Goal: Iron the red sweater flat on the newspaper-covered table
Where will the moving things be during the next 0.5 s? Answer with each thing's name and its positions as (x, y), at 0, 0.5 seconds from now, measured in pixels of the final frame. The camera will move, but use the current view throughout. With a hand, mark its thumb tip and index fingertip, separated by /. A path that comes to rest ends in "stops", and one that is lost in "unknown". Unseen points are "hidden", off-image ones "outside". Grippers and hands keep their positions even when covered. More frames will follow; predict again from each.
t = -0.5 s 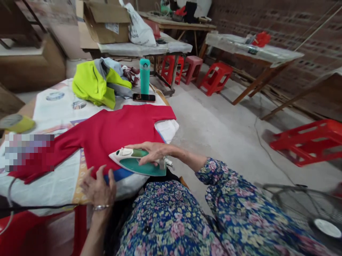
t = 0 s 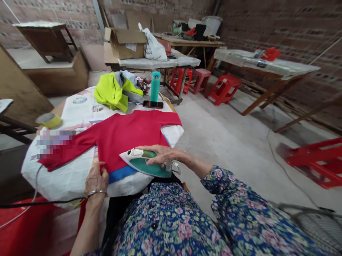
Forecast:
teal and white iron: (148, 163) (159, 139)
right hand: (145, 166)/(133, 149) (154, 135)/(151, 121)

